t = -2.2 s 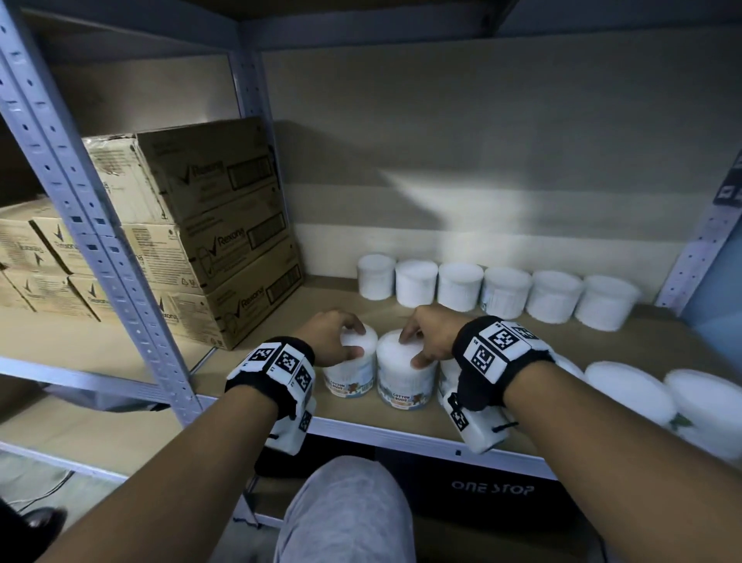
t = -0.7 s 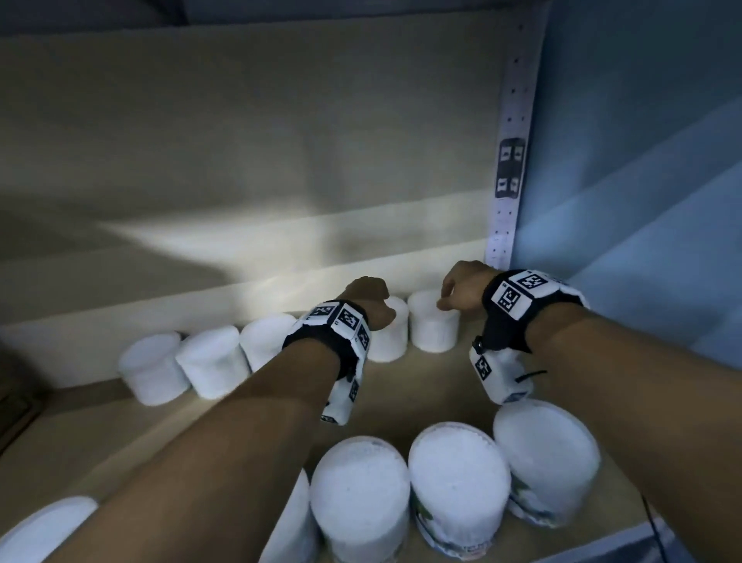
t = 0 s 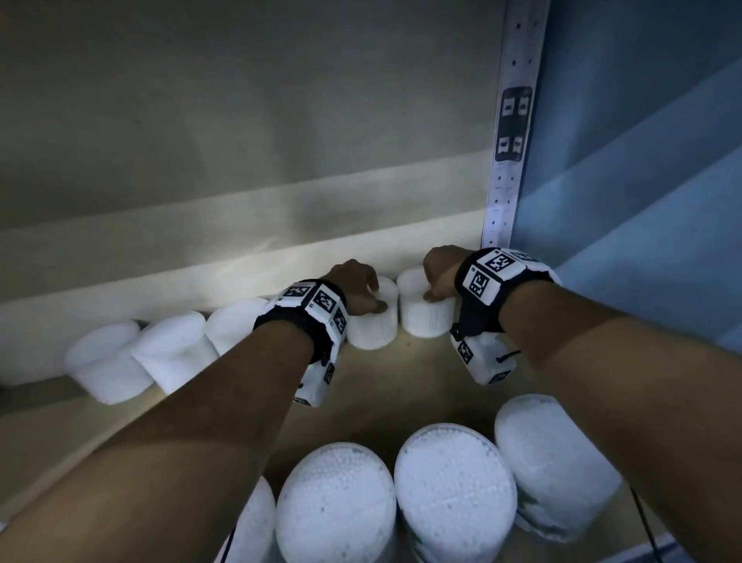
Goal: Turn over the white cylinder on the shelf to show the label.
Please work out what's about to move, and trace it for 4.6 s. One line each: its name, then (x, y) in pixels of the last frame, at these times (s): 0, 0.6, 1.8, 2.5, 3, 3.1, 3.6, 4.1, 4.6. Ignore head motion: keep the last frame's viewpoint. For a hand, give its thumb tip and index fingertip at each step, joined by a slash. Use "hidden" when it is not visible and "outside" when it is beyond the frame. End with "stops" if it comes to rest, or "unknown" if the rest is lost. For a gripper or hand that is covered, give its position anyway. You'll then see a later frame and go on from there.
left hand: (386, 304)/(376, 285) (385, 302)/(375, 281) (383, 306)/(374, 287) (383, 304)/(374, 287) (384, 304)/(375, 287) (384, 304)/(375, 287) (384, 305)/(375, 288) (351, 305)/(379, 298) (386, 293)/(365, 281)
right hand: (423, 307)/(437, 284) (422, 311)/(436, 287) (439, 282)/(414, 272) (437, 289)/(413, 274) (409, 289)/(425, 265) (412, 290)/(424, 266) (437, 283)/(410, 278) stops

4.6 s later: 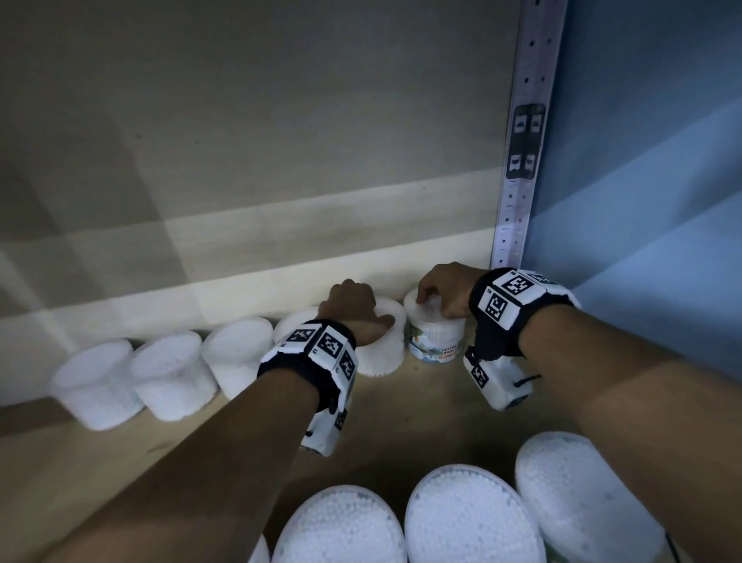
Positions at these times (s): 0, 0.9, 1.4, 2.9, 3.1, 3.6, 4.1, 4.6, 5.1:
white cylindrical cotton bud tub: (435, 329) (434, 330) (435, 330) (486, 398) (506, 417) (521, 418) (518, 412) (518, 412) hidden
white cylindrical cotton bud tub: (380, 342) (383, 341) (380, 339) (418, 404) (435, 412) (443, 421) (433, 435) stops
left hand: (392, 315)/(370, 301) (395, 315)/(367, 298) (378, 320)/(389, 294) (430, 390)/(434, 344) (444, 423)/(433, 370) (481, 439)/(450, 381) (477, 503)/(454, 404) (383, 406)/(383, 364) (247, 352)/(249, 321)
right hand: (446, 305)/(418, 296) (444, 306)/(419, 298) (443, 307)/(418, 297) (500, 362)/(470, 357) (527, 398)/(492, 384) (575, 468)/(506, 386) (581, 469)/(514, 388) (459, 390)/(448, 359) (305, 339)/(311, 321)

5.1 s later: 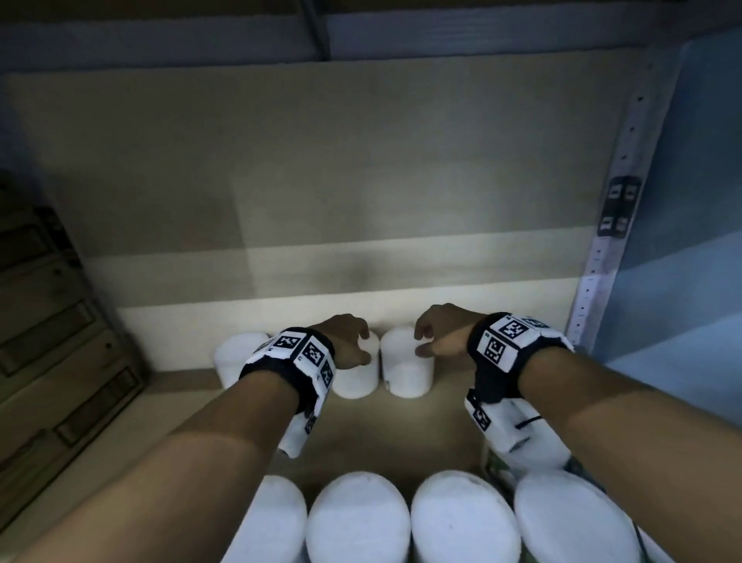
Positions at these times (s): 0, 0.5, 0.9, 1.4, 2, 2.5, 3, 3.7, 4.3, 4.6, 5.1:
left hand: (370, 355)/(366, 330) (363, 348)/(356, 329) (363, 350)/(357, 331) (363, 353)/(360, 334) (363, 352)/(362, 334) (361, 351)/(362, 335) (362, 352)/(362, 336) (362, 353)/(363, 336) (356, 339)/(361, 327) (367, 350)/(350, 335) (347, 352)/(366, 330)
right hand: (415, 351)/(416, 337) (393, 353)/(400, 334) (396, 353)/(400, 334) (418, 355)/(392, 341) (404, 360)/(400, 330) (403, 347)/(397, 326) (408, 357)/(406, 335) (406, 356)/(407, 334) (408, 366)/(406, 337) stops

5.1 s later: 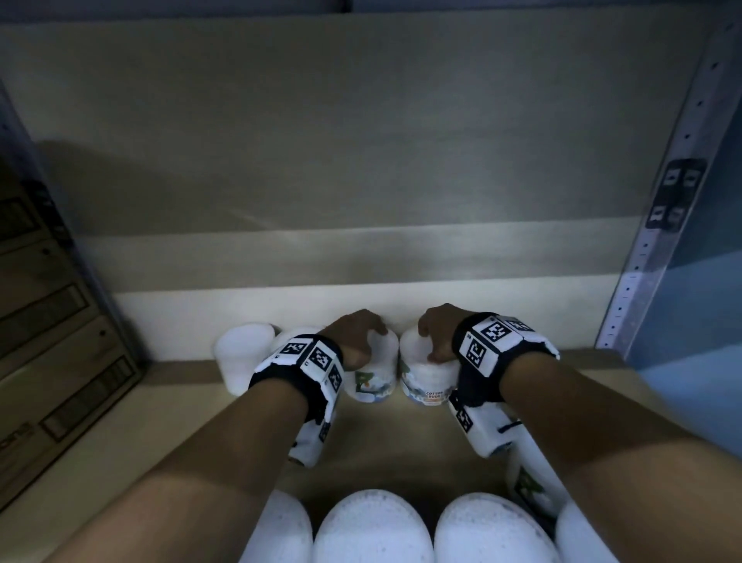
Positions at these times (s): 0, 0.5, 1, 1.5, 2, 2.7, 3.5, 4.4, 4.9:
white cylindrical cotton bud tub: (428, 369) (429, 368) (429, 369) (429, 371) (443, 427) (470, 466) (440, 481) stops
white cylindrical cotton bud tub: (372, 369) (373, 368) (375, 366) (374, 371) (384, 423) (393, 462) (375, 460) stops
white cylindrical cotton bud tub: (291, 340) (291, 340) (291, 340) (291, 340) (291, 340) (291, 340) (295, 368) (297, 368) (302, 365)
white cylindrical cotton bud tub: (243, 355) (243, 355) (243, 355) (243, 355) (243, 355) (243, 355) (251, 364) stops
left hand: (361, 349)/(381, 326) (386, 348)/(371, 326) (386, 343)/(372, 321) (387, 349)/(378, 330) (398, 400)/(394, 369) (405, 451)/(391, 416) (246, 354)/(250, 332) (253, 349)/(250, 329) (253, 353)/(254, 333)
right hand: (426, 367)/(427, 335) (420, 373)/(426, 339) (422, 373)/(424, 335) (430, 376)/(425, 344) (437, 424)/(449, 379) (456, 483)/(451, 426) (300, 348)/(309, 335) (274, 357)/(295, 336) (306, 333)/(295, 326)

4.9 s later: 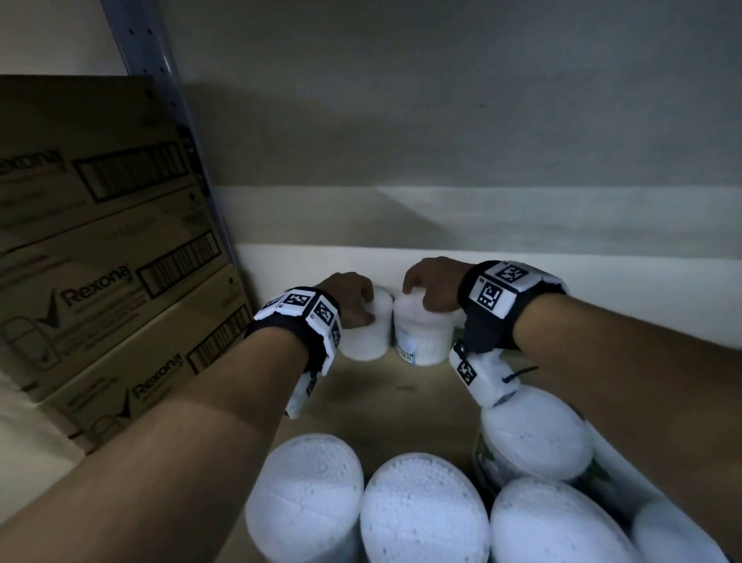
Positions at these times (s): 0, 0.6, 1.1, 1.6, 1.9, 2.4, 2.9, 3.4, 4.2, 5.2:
left hand: (373, 313)/(369, 293) (371, 314)/(369, 294) (372, 316)/(370, 295) (373, 314)/(370, 295) (373, 315)/(370, 297) (344, 312)/(376, 303) (383, 307)/(362, 290) (363, 303)/(372, 283) (357, 287)/(372, 275) (369, 308)/(373, 287)
right hand: (428, 298)/(412, 290) (431, 313)/(411, 296) (412, 324)/(417, 297) (404, 318)/(423, 297) (416, 319)/(418, 296) (412, 326)/(417, 297) (419, 316)/(418, 291) (417, 317)/(419, 299) (417, 315)/(415, 296) (423, 310)/(420, 289)

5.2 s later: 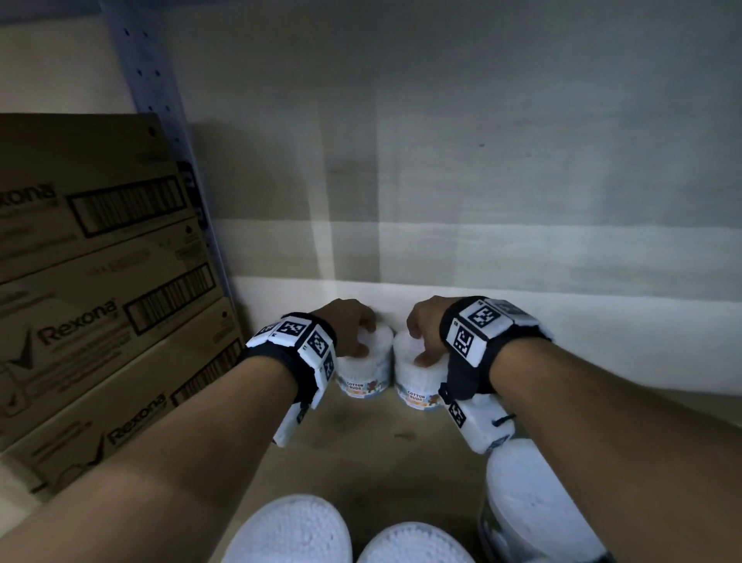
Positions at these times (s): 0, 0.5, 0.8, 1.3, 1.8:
white cylindrical cotton bud tub: (421, 373) (421, 404) (422, 446) (422, 466) (414, 473)
white cylindrical cotton bud tub: (364, 363) (361, 390) (353, 435) (348, 464) (343, 463)
left hand: (367, 347)/(372, 324) (367, 372)/(372, 343) (359, 416)/(365, 375) (342, 470)/(350, 414) (311, 533)/(337, 444)
right hand: (423, 350)/(420, 326) (406, 404)/(418, 362) (405, 450)/(421, 391) (413, 501)/(407, 434) (422, 549)/(422, 448)

